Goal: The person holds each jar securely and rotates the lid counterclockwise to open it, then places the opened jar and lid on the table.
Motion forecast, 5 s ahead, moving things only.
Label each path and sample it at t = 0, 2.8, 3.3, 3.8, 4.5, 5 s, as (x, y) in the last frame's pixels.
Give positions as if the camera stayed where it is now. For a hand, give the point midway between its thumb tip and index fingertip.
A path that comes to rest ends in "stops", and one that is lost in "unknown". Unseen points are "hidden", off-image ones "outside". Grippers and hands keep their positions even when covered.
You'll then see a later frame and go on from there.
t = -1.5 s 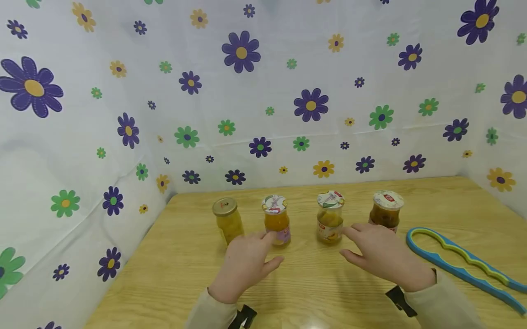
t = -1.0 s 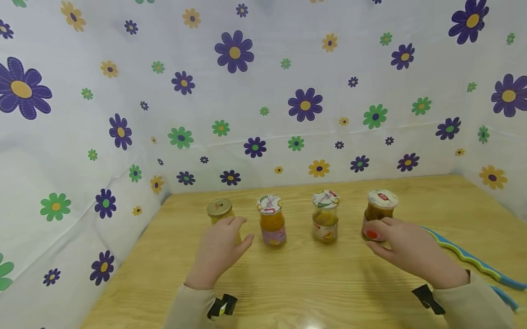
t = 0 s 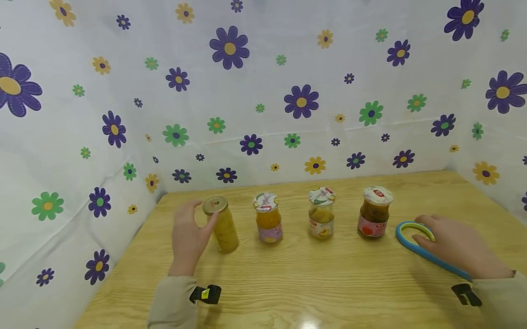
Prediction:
tall glass jar of yellow fruit: (222, 227) (224, 231) (231, 234) (241, 240) (261, 245) (290, 250)
gold metal jar lid: (215, 205) (218, 209) (226, 212) (237, 216) (254, 222) (286, 223)
blue and green jar opener: (428, 249) hidden hidden (447, 214) (383, 212) (344, 220)
left hand: (206, 205) (219, 218) (226, 220) (238, 226) (259, 228) (285, 231)

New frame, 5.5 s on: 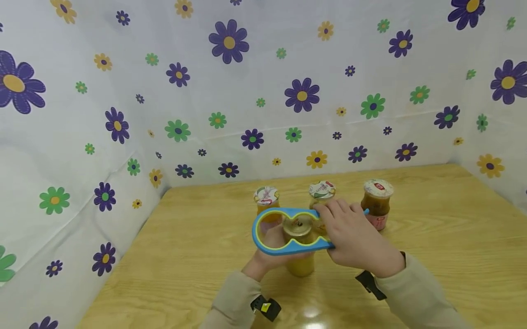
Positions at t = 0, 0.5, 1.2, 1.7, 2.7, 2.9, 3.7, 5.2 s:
tall glass jar of yellow fruit: (301, 254) (308, 261) (309, 261) (308, 260) (307, 252) hidden hidden (298, 257)
gold metal jar lid: (298, 225) (307, 230) (309, 229) (308, 228) (305, 220) (302, 221) (295, 218) (302, 227)
blue and green jar opener: (305, 230) (308, 231) (308, 231) (308, 230) (305, 223) (303, 223) (296, 219) (302, 227)
left hand: (301, 226) (310, 232) (310, 235) (309, 234) (305, 227) unknown
right hand: (311, 220) (311, 218) (306, 220) (304, 223) (325, 221) (324, 222) (317, 225) (326, 225)

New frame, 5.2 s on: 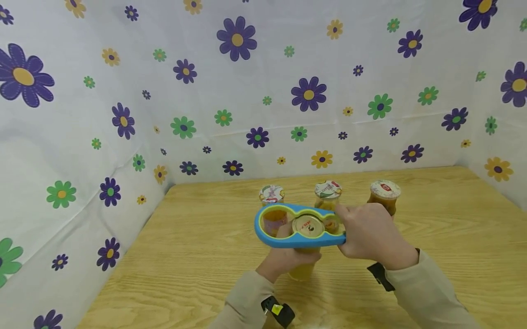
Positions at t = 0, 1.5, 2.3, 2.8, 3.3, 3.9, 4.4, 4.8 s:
tall glass jar of yellow fruit: (304, 257) (308, 268) (308, 261) (308, 261) (306, 260) (274, 243) (246, 228) (234, 223)
gold metal jar lid: (308, 227) (309, 236) (309, 228) (308, 231) (308, 228) (315, 217) stops
blue and green jar opener: (308, 227) (309, 237) (309, 228) (308, 231) (308, 228) (315, 217) stops
left hand: (308, 233) (310, 241) (310, 236) (309, 237) (306, 237) (274, 225) (243, 212) (230, 206)

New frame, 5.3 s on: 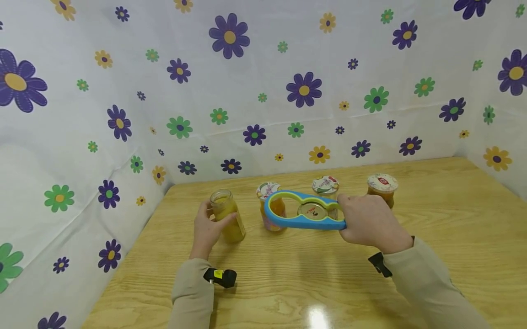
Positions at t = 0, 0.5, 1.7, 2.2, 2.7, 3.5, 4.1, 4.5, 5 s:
gold metal jar lid: (312, 212) (307, 214) (249, 253) (229, 256) stops
blue and green jar opener: (312, 212) (307, 213) (256, 246) (242, 252) (237, 252) (233, 258) (234, 258) (246, 255) (285, 234)
right hand: (333, 215) (325, 219) (269, 245) (250, 248) (240, 251) (233, 246) (232, 250) (251, 246) (292, 233)

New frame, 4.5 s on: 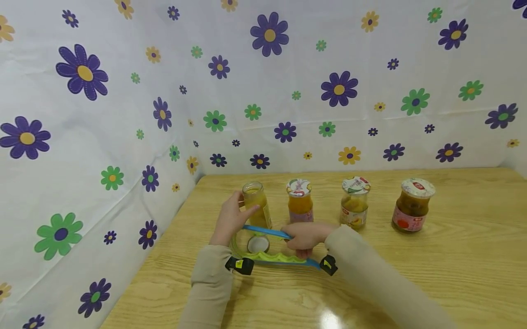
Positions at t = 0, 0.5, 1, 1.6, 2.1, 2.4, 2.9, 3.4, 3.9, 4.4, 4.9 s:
blue and green jar opener: (273, 247) (314, 230) (324, 208) (339, 190) (355, 174) (356, 173) (349, 180) (346, 186) (343, 202) (339, 212) (340, 214)
orange fruit jar with purple label: (301, 206) (301, 206) (301, 206) (301, 206) (301, 206) (301, 206) (302, 207) (302, 210) (313, 224) (316, 233) (317, 234)
white patterned jar lid: (299, 186) (299, 186) (299, 186) (299, 186) (299, 186) (299, 186) (298, 188) (300, 190) (311, 202) (313, 209) (314, 211)
left hand: (246, 198) (246, 198) (247, 198) (243, 194) (267, 184) (288, 186) (290, 190) (294, 196) (305, 208) (307, 214) (308, 216)
right hand: (279, 239) (321, 229) (330, 215) (340, 209) (356, 192) (362, 189) (358, 193) (356, 197) (356, 207) (355, 214) (355, 216)

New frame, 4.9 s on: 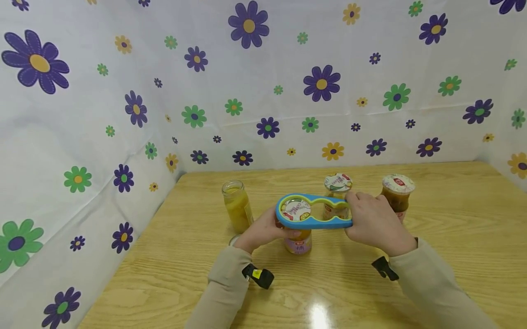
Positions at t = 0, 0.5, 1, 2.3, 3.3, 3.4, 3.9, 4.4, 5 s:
blue and green jar opener: (321, 212) (321, 213) (321, 211) (314, 210) (321, 212) (321, 213) (320, 216) (320, 220) (319, 225)
orange fruit jar with purple label: (298, 234) (298, 234) (298, 233) (292, 231) (296, 240) (296, 240) (296, 245) (294, 251) (294, 259)
white patterned jar lid: (295, 210) (295, 210) (295, 208) (289, 203) (295, 211) (295, 212) (295, 218) (293, 222) (293, 229)
left hand: (290, 215) (290, 214) (293, 217) (291, 205) (295, 211) (295, 212) (296, 220) (294, 225) (294, 239)

